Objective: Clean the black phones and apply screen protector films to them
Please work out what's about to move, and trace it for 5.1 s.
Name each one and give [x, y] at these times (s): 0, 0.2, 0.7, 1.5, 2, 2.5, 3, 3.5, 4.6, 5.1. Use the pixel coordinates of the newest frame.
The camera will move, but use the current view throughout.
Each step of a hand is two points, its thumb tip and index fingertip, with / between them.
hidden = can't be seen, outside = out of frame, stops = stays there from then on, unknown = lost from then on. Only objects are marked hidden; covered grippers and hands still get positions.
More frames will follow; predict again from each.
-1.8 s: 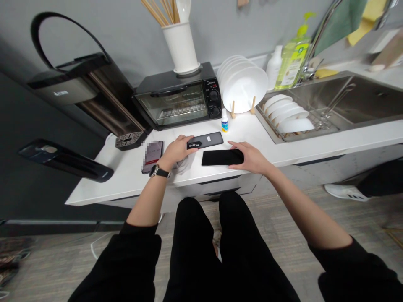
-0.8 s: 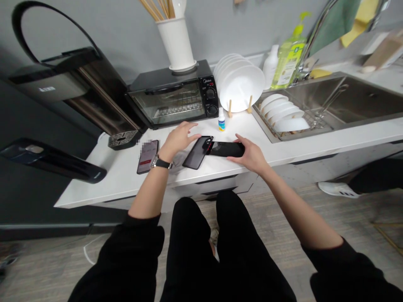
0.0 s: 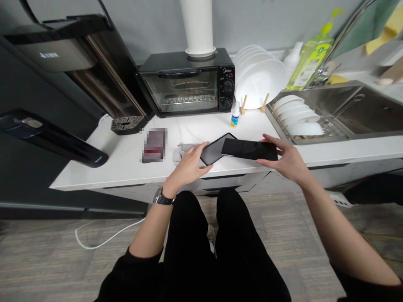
black smartphone: [249, 149] [228, 155] [218, 158] [221, 156] [224, 162] [225, 157] [226, 160] [228, 158] [224, 157] [225, 157]
white cleaning wipe: [183, 152] [183, 152] [183, 152] [183, 152] [183, 152] [183, 152] [183, 152] [184, 151] [231, 151] [221, 159]
left hand: [212, 165]/[210, 143] [207, 169]/[205, 137] [210, 172]/[208, 141] [208, 170]/[211, 143] [211, 172]/[213, 149] [214, 170]/[215, 146] [214, 170]/[213, 143] [187, 156]/[191, 153] [242, 165]/[245, 153] [230, 172]/[233, 158]
right hand: [255, 160]/[261, 136] [236, 163]/[235, 137] [230, 167]/[226, 141] [238, 167]/[232, 148] [240, 161]/[237, 147] [241, 143]/[243, 150] [241, 145]/[242, 149] [238, 165]/[235, 145] [235, 167]/[237, 138] [233, 168]/[234, 139]

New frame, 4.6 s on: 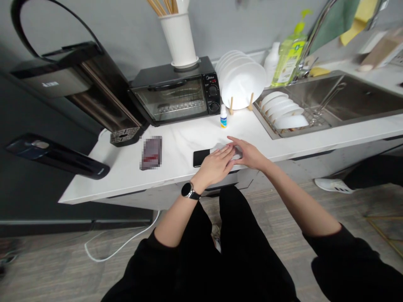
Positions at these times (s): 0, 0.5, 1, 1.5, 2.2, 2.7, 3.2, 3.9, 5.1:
black smartphone: [213, 156] [213, 156] [216, 157] [217, 156] [208, 139] [205, 129] stops
white cleaning wipe: [223, 150] [214, 158] [199, 163] [203, 157] [204, 152] [204, 143] [208, 159] [208, 160] [213, 158]
left hand: [233, 162]/[235, 150] [221, 169]/[224, 156] [210, 172]/[208, 156] [214, 167]/[213, 152] [212, 154]/[212, 143] [207, 150]/[207, 139] [211, 175]/[207, 163] [191, 157]/[194, 156] [202, 168]/[207, 157]
right hand: [228, 164]/[226, 137] [226, 166]/[223, 138] [225, 167]/[222, 142] [225, 165]/[222, 142] [210, 136]/[209, 130] [213, 147]/[202, 139] [215, 171]/[209, 162] [223, 154]/[219, 154] [223, 163]/[216, 157]

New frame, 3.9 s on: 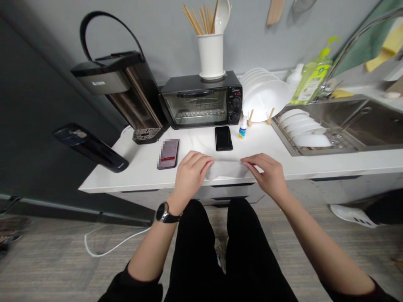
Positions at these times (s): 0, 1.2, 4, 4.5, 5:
white cleaning wipe: [226, 169] [228, 167] [226, 159] stops
left hand: [213, 163]/[215, 162] [220, 175]/[224, 165] unknown
right hand: [245, 165]/[240, 164] [240, 173]/[234, 166] [269, 139]/[272, 142] stops

